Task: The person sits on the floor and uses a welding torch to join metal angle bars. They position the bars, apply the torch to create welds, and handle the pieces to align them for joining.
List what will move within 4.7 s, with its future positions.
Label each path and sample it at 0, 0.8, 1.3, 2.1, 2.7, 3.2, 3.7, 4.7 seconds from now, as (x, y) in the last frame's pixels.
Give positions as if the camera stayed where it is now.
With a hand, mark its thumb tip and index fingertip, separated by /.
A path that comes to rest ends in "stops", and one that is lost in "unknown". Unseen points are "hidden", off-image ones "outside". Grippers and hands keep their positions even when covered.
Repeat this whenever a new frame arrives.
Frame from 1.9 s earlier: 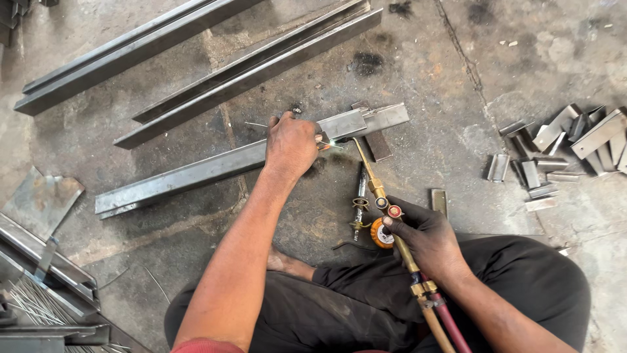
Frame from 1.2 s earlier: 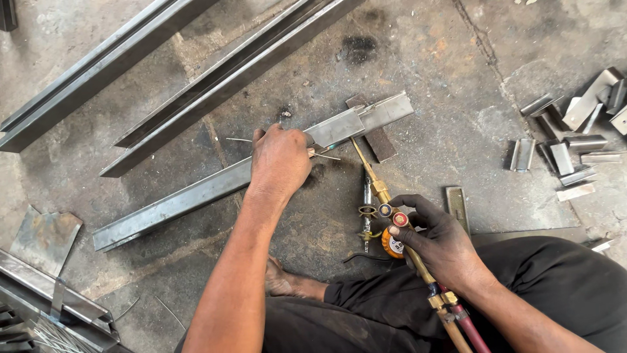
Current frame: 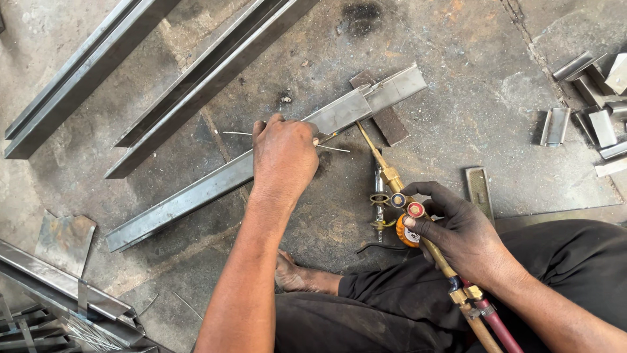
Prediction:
brass welding torch: (397, 187) (396, 190) (399, 190) (400, 185) (400, 185) (397, 185) (398, 180) (435, 148)
steel channel with welded tab: (265, 162) (266, 162) (266, 161) (264, 161) (269, 159) (266, 161) (269, 161) (267, 149)
left hand: (305, 142)/(315, 142) (301, 142)/(316, 135) (300, 143)/(315, 140) (299, 144)/(312, 140) (302, 144)/(314, 137) (297, 145)/(315, 133) (300, 143)/(315, 136) (299, 138)/(308, 129)
right hand: (405, 224)/(404, 198) (407, 225)/(405, 198) (406, 225)/(406, 193) (408, 220)/(408, 192) (409, 222)/(407, 191) (407, 219)/(405, 188) (406, 214)/(405, 183) (442, 189)/(445, 158)

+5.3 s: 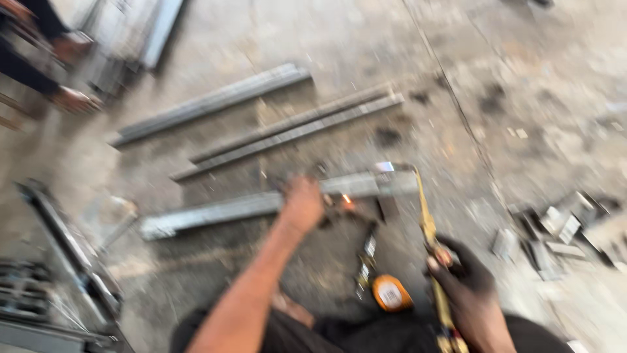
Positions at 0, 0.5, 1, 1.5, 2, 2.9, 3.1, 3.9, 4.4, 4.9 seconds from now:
brass welding torch: (431, 239) (411, 271) (396, 255) (389, 253) stops
thin filler rod: (304, 196) (321, 214) (340, 210) (343, 209) (344, 211) (345, 210) (346, 210) (345, 212) (348, 214) (347, 218)
steel channel with welded tab: (276, 203) (282, 210) (284, 203) (289, 203) (290, 204) (291, 206) (292, 206) (291, 208) stops
left hand: (320, 196)/(314, 181) (332, 216)/(338, 206) (345, 214)/(351, 203) (345, 217)/(353, 203) (345, 219)/(354, 207) (344, 220)/(354, 208) (345, 220)/(353, 209) (345, 220)/(352, 211) (344, 223)/(354, 213) (340, 226)/(352, 215)
right hand: (432, 269)/(437, 245) (412, 293)/(416, 270) (397, 279)/(402, 262) (394, 279)/(394, 266) (393, 281)/(398, 265) (393, 280)/(395, 263) stops

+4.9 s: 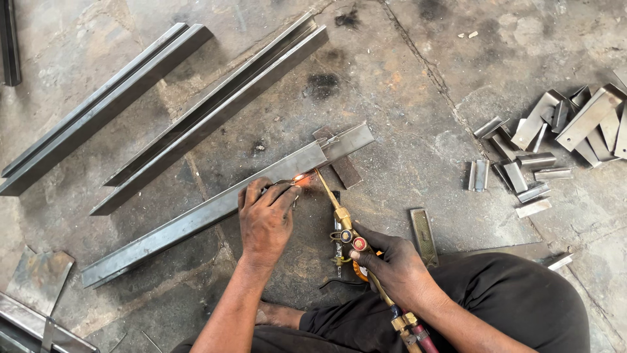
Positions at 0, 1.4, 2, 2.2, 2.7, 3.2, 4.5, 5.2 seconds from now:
brass welding torch: (346, 223) (350, 247) (356, 300) (309, 317) (294, 290) (311, 259) (314, 246) (313, 246)
thin filler rod: (293, 195) (289, 256) (230, 221) (214, 211) (178, 190) (273, 197) (279, 193) (278, 191)
steel channel with welded tab: (231, 202) (181, 228) stops
left hand: (288, 205)/(297, 190) (359, 290)/(358, 254) outside/(347, 320) outside/(232, 326) (188, 196)/(191, 195) (270, 195)/(271, 184) (272, 197)/(276, 187) (274, 195)/(276, 184)
right hand: (353, 256)/(353, 226) (377, 283)/(382, 273) (417, 328)/(394, 298) outside/(338, 352) (311, 327)/(312, 306) (322, 294)/(331, 270) (319, 279)/(340, 262) (319, 281)/(339, 260)

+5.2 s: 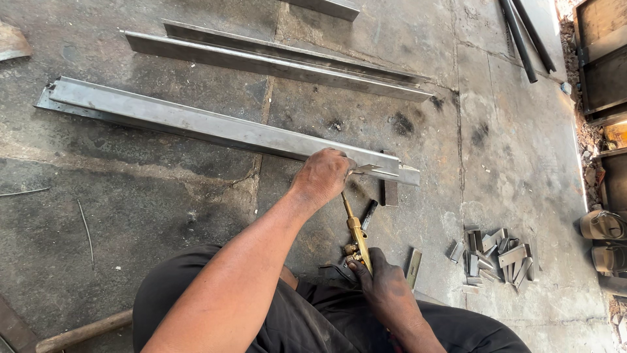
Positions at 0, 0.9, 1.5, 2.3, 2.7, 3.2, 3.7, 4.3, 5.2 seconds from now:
brass welding torch: (357, 233) (357, 234) (357, 234) (355, 232) (355, 232) (355, 232) (346, 241) (465, 219) (463, 221)
thin filler rod: (348, 173) (349, 175) (348, 174) (349, 175) (350, 178) (350, 177) (367, 173) (242, 152) (300, 127)
steel channel with welded tab: (234, 131) (234, 131) (234, 131) (234, 131) (234, 131) (234, 131) (234, 131) (234, 131) (246, 149)
left hand: (342, 173)/(350, 166) (342, 175)/(349, 168) (343, 177)/(350, 168) (342, 177)/(349, 172) (342, 178)/(349, 173) (347, 180)/(352, 172) (366, 165)/(367, 160) (291, 146)/(288, 133) (290, 144)/(288, 147)
right hand: (354, 265)/(370, 256) (354, 266)/(371, 259) (355, 266)/(370, 260) (352, 263)/(368, 260) (354, 263)/(368, 259) (352, 263)/(369, 258) (341, 273)/(352, 258) (453, 257)/(467, 244) (454, 252)/(456, 245)

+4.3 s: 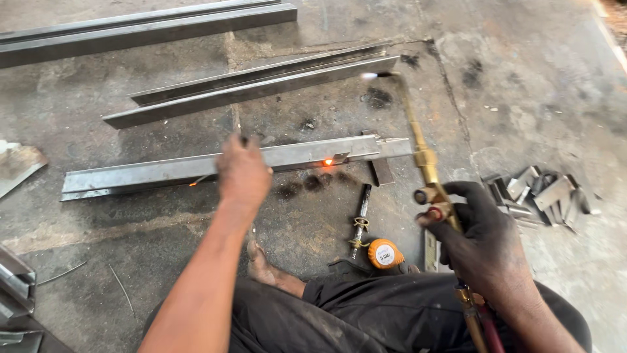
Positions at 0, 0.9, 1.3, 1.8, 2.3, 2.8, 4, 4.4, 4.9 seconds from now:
brass welding torch: (429, 176) (436, 178) (395, 192) (385, 171) (374, 166) (374, 168) (364, 171) stops
thin filler rod: (216, 176) (245, 139) (265, 115) (301, 138) (305, 148) (305, 148) (294, 132) stops
left hand: (257, 156)/(253, 144) (266, 153)/(267, 155) (268, 127)/(276, 111) (311, 138)/(313, 130) (309, 151)/(314, 141) (308, 151)/(312, 145) (294, 142)/(294, 131) (298, 141)/(295, 131) (299, 140)/(296, 131)
right hand: (423, 219)/(441, 200) (431, 213)/(439, 203) (398, 220)/(403, 194) (391, 199)/(394, 179) (378, 194)/(383, 176) (376, 194)/(382, 177) (369, 197)/(370, 177) stops

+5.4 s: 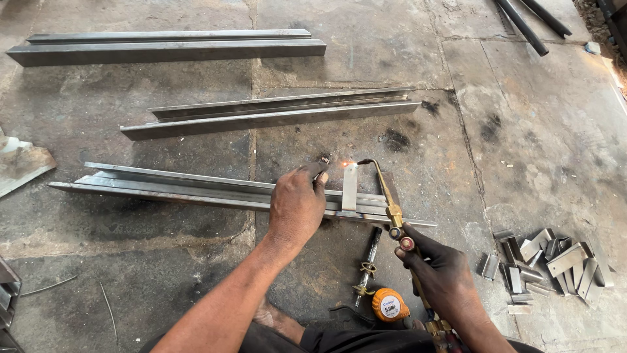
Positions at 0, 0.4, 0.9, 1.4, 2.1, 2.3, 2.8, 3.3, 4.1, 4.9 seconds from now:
brass welding torch: (396, 220) (398, 218) (414, 233) (411, 273) (479, 249) (464, 258) (498, 282) (439, 274) (402, 282) (402, 281)
thin filler rod: (318, 176) (319, 173) (314, 176) (307, 202) (323, 182) (327, 179) (343, 196) (318, 195) (321, 204) (321, 205)
left hand: (324, 182)/(322, 171) (324, 181)/(322, 170) (320, 182)/(322, 175) (319, 212)/(320, 200) (307, 205)/(308, 189) (307, 213)/(308, 197) (319, 228)/(320, 209) (306, 199)/(303, 191) (316, 203)/(315, 201) (317, 204)/(317, 202)
right hand: (398, 249)/(401, 227) (398, 246)/(405, 229) (416, 273)/(426, 246) (417, 313)/(423, 287) (482, 292)/(487, 263) (464, 304)/(468, 266) (498, 339)/(513, 293) (450, 327)/(456, 290) (411, 319)/(416, 292) (411, 319)/(414, 292)

